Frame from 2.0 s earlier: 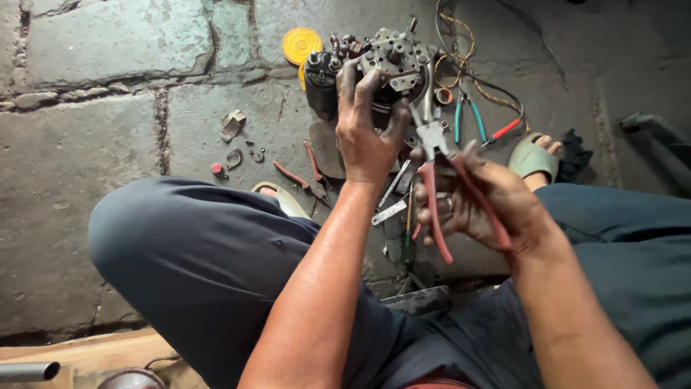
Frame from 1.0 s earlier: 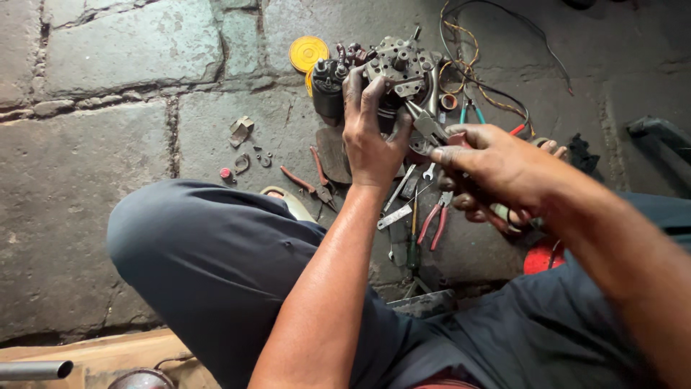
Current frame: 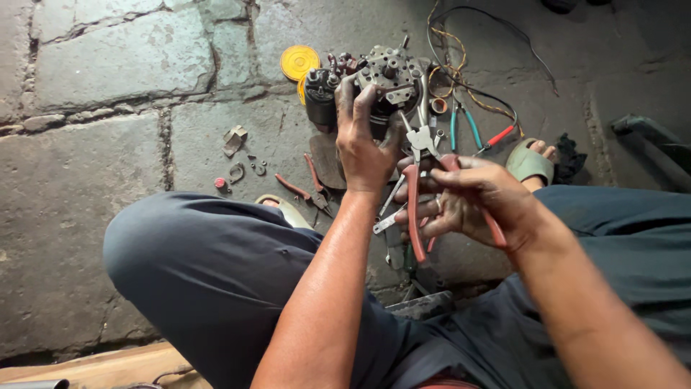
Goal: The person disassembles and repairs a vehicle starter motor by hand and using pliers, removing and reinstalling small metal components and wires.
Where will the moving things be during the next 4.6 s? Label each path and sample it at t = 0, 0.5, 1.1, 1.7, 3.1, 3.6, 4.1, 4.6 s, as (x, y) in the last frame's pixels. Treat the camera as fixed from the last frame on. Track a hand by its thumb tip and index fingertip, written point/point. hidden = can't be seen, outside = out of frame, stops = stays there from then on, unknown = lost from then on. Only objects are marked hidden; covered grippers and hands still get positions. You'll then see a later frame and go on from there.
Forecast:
red-handled long-nose pliers: (434, 171) (418, 169) (423, 164) (416, 152) (464, 224) (469, 218) stops
flat metal strip: (388, 223) (388, 223) (388, 223) (388, 223) (388, 223) (392, 216) (392, 212) (446, 172)
right hand: (439, 173)/(409, 169) (429, 150)/(395, 167) (437, 149)/(400, 158) (420, 161)/(411, 167) (430, 230)/(438, 232) (393, 223)/(391, 215) (396, 228)/(397, 226) (446, 171)/(449, 156)

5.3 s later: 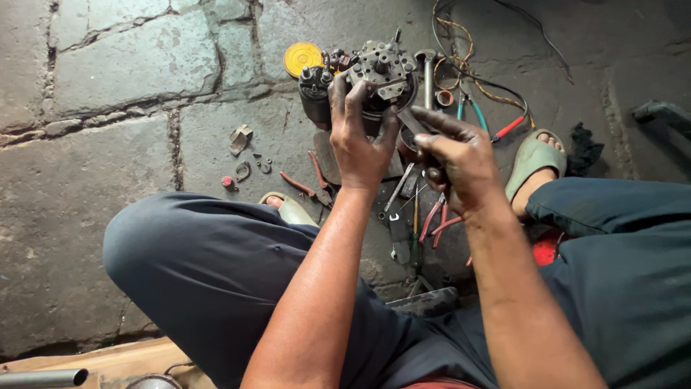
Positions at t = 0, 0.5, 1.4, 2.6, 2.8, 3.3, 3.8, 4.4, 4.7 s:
flat metal strip: (415, 124) (404, 122) (402, 121) (419, 117) (423, 118) (419, 115) (435, 180) (429, 120) (417, 122)
right hand: (425, 139)/(414, 111) (397, 124)/(404, 105) (394, 122)/(403, 107) (393, 120)/(402, 106) (392, 119)/(400, 106) (392, 123)/(399, 111) (433, 174)/(436, 172) (422, 129)/(412, 140) (406, 127)/(399, 143)

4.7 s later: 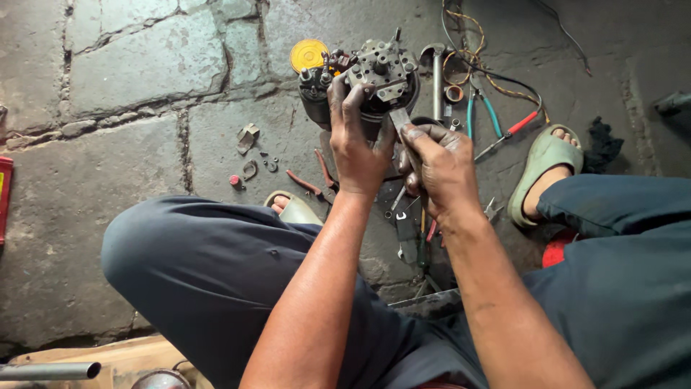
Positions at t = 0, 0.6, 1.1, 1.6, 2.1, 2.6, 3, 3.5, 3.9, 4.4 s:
flat metal strip: (404, 128) (396, 121) (394, 117) (394, 122) (396, 126) (390, 119) (389, 121) (421, 114) (439, 156) (419, 191)
left hand: (388, 115)/(362, 85) (386, 112)/(361, 82) (385, 111)/(361, 80) (385, 112)/(361, 83) (383, 114)/(360, 84) (381, 114)/(357, 83) (381, 114)/(357, 84) (385, 113)/(356, 87) (379, 119)/(351, 97) (371, 130)/(340, 116)
right hand: (408, 126)/(401, 142) (400, 115)/(400, 139) (399, 114)/(396, 134) (403, 119)/(400, 135) (403, 115)/(405, 135) (398, 115)/(397, 137) (399, 119)/(397, 138) (430, 116)/(422, 126) (441, 148)/(436, 154) (423, 199)/(426, 201)

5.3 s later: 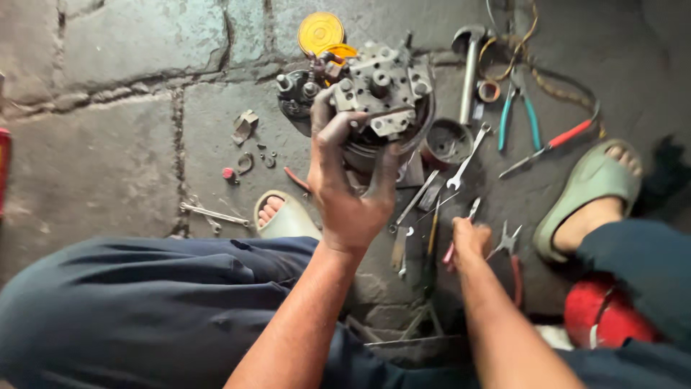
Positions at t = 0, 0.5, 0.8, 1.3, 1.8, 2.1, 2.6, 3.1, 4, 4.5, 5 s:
red-handled combination pliers: (464, 229) (403, 181) (406, 229) (449, 239) (507, 243) (460, 235) (497, 232) (513, 227) (469, 227) (444, 217) (463, 230)
left hand: (391, 142)/(355, 116) (388, 139)/(355, 115) (391, 145)/(364, 119) (407, 145)/(385, 116) (408, 152)/(382, 123) (411, 146)/(382, 122) (414, 151)/(382, 120) (412, 155)/(384, 123) (409, 155)/(382, 127) (415, 147)/(378, 121) (414, 146)/(384, 120)
right hand: (452, 222)/(466, 226) (486, 244)/(468, 203) (459, 324)/(439, 277) (479, 286)/(444, 276) (558, 297)/(563, 275) (518, 286)/(490, 273) (588, 265)/(561, 257) (610, 249)/(576, 249) (493, 267)/(480, 280) (443, 251)/(442, 269) (508, 275)/(505, 270)

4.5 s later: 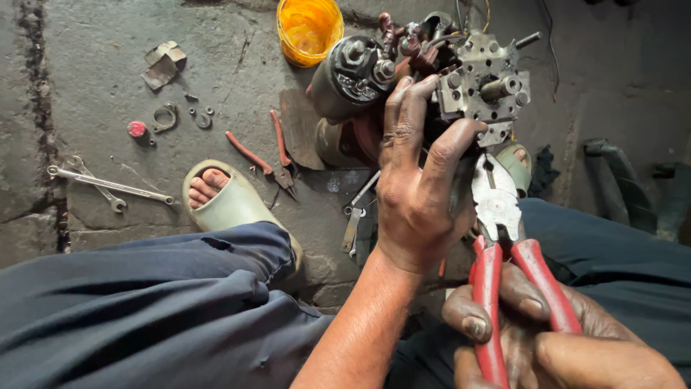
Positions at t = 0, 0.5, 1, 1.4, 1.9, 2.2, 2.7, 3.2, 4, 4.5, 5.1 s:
flat metal strip: (352, 230) (352, 230) (352, 230) (352, 230) (352, 230) (352, 230) (353, 229) (355, 217) (626, 259) (622, 275) (645, 270)
red-handled combination pliers: (504, 240) (533, 258) (493, 257) (549, 286) (545, 292) stops
left hand: (486, 159)/(471, 124) (471, 153)/(466, 122) (474, 155)/(477, 122) (476, 154)/(475, 114) (481, 139)/(463, 95) (480, 131)/(461, 88) (485, 141)/(473, 100) (483, 141)/(470, 97) (482, 142)/(482, 98) (480, 144)/(480, 96) (466, 142)/(471, 94)
right hand: (527, 286)/(521, 304) (552, 297)/(541, 289) (398, 233)/(411, 230) (413, 224)/(421, 220) (372, 217)/(381, 219) (369, 216)/(376, 215) (342, 219)/(354, 213) (347, 211)/(350, 210) (539, 177)/(509, 193) (523, 172)/(500, 200) (527, 173)/(497, 203)

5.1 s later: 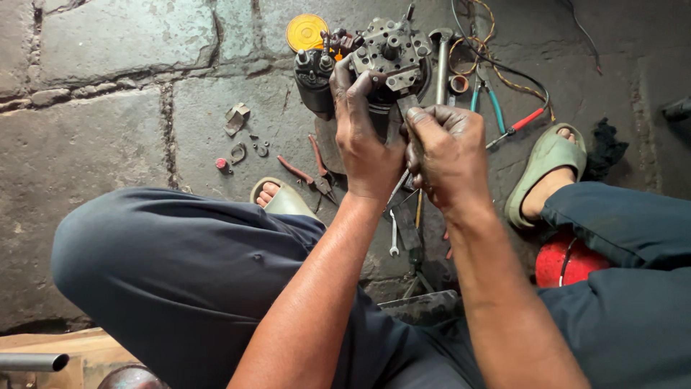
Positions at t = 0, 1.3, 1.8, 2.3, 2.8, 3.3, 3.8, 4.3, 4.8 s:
flat metal strip: (412, 117) (414, 115) (412, 119) (412, 113) (411, 111) (411, 116) (418, 115) (452, 159) (407, 208)
red-handled combination pliers: (446, 234) (446, 234) (446, 234) (446, 234) (446, 234) (446, 234) (446, 234) (446, 234) (466, 195)
right hand: (414, 108)/(407, 135) (413, 112)/(407, 137) (413, 114)/(407, 140) (411, 109)/(407, 136) (412, 106)/(411, 137) (414, 113)/(410, 141) (424, 109)/(418, 133) (453, 157)/(452, 160) (439, 220)/(449, 218)

